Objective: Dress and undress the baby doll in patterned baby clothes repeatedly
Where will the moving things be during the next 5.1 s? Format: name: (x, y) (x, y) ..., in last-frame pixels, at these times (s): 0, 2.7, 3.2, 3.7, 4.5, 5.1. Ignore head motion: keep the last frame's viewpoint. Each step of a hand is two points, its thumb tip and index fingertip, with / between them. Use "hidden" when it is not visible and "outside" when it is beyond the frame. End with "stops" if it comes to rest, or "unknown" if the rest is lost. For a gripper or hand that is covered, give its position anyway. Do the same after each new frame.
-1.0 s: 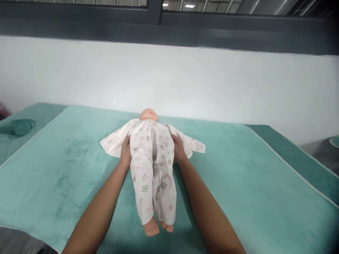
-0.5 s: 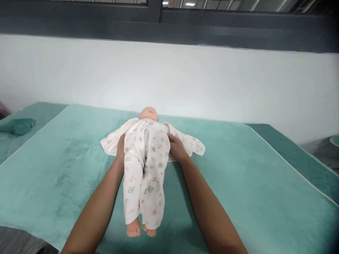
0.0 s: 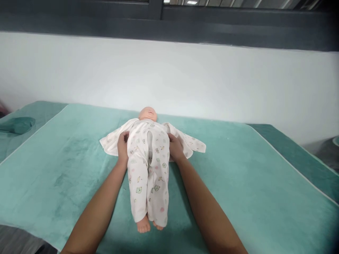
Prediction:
baby doll: (148, 143) (148, 143) (150, 143) (148, 144) (145, 151) (145, 151)
white patterned baby pants: (149, 168) (147, 169) (152, 167) (148, 167) (146, 175) (144, 177)
right hand: (163, 140)/(160, 137) (162, 140)/(161, 139) (163, 138)/(162, 138) (171, 137)/(169, 134) (150, 219)/(141, 202) (141, 216)/(138, 221)

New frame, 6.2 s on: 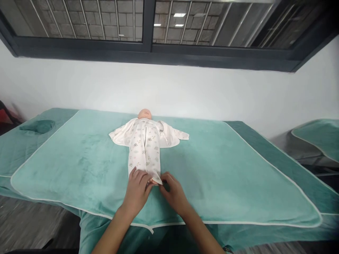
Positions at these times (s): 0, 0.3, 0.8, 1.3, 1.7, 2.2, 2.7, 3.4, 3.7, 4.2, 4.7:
white patterned baby pants: (145, 155) (145, 158) (146, 157) (147, 156) (146, 154) (145, 157) (145, 163) stops
white patterned baby shirt: (145, 131) (145, 131) (145, 131) (145, 131) (145, 131) (144, 131) (144, 136) (146, 135) (145, 136) (147, 138) (147, 142)
left hand: (152, 182)/(154, 179) (148, 189)/(152, 190) (129, 147)/(132, 143) (138, 148)/(142, 145) (141, 150)/(142, 148) (137, 146)/(137, 148) (121, 145)/(124, 146) (119, 141)/(119, 140) (119, 139)/(121, 139) (142, 138)/(146, 136) (141, 121)/(142, 121)
right hand: (162, 182)/(161, 184) (165, 192)/(164, 194) (159, 149)/(154, 147) (157, 148)/(152, 144) (154, 147)/(151, 144) (155, 155)/(151, 151) (167, 147)/(166, 147) (163, 128)/(164, 128) (153, 147)/(153, 140) (149, 125)/(152, 127) (150, 116)/(151, 121)

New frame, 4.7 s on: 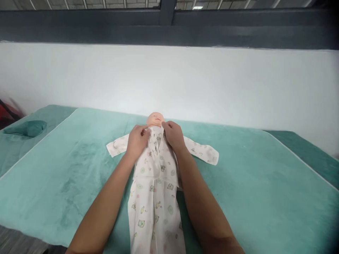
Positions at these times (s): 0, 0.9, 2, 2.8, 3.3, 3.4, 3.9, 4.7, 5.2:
left hand: (149, 131)/(151, 131) (157, 124)/(158, 126) (157, 124)/(156, 125) (155, 138)/(155, 140) (157, 138)/(156, 140) (158, 138)/(156, 140) (158, 138)/(156, 144) (157, 142)/(155, 146) (158, 155)/(156, 158)
right hand: (163, 124)/(165, 132) (161, 125)/(159, 128) (157, 130)/(155, 131) (160, 142)/(159, 145) (161, 141)/(159, 140) (160, 142)/(159, 140) (159, 143)/(159, 141) (158, 153)/(159, 145) (163, 154)/(168, 159)

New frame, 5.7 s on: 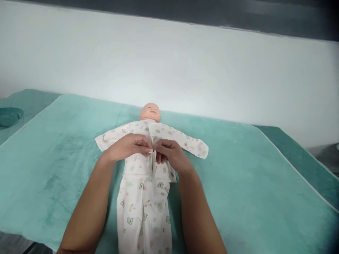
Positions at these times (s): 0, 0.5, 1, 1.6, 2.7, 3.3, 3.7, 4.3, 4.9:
white patterned baby shirt: (149, 147) (150, 147) (151, 147) (151, 147) (148, 149) (148, 150) (150, 150) (147, 157) (148, 157)
left hand: (152, 150)/(152, 151) (153, 150)/(151, 151) (154, 150)/(151, 150) (150, 153)/(149, 149) (114, 142)/(114, 132) (102, 150)/(100, 140) (89, 148)/(91, 137) (90, 149)/(92, 142) (91, 149)/(92, 142)
right hand: (152, 145)/(156, 155) (152, 145)/(159, 155) (154, 147)/(155, 155) (148, 156)/(156, 153) (174, 144)/(172, 136) (197, 150)/(196, 145) (210, 146)/(208, 143) (171, 209)/(169, 199) outside

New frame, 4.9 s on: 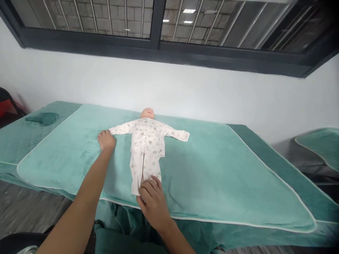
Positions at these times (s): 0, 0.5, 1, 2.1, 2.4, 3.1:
left hand: (109, 136)/(109, 133) (109, 136)/(108, 130) (109, 135)/(108, 129) (139, 134)/(138, 133) (138, 133)/(137, 133) (117, 130)/(116, 125)
right hand: (140, 191)/(137, 194) (161, 188)/(159, 189) (161, 150)/(161, 142) (160, 137)/(159, 134) (162, 141)/(162, 135) (175, 133)/(178, 129)

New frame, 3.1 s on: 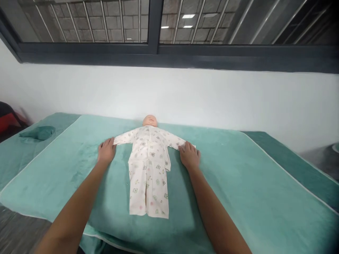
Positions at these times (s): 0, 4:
white patterned baby shirt: (149, 143) (146, 157)
left hand: (115, 145)/(115, 138) (146, 236)/(146, 215)
right hand: (181, 147)/(185, 142) (211, 174)/(210, 157)

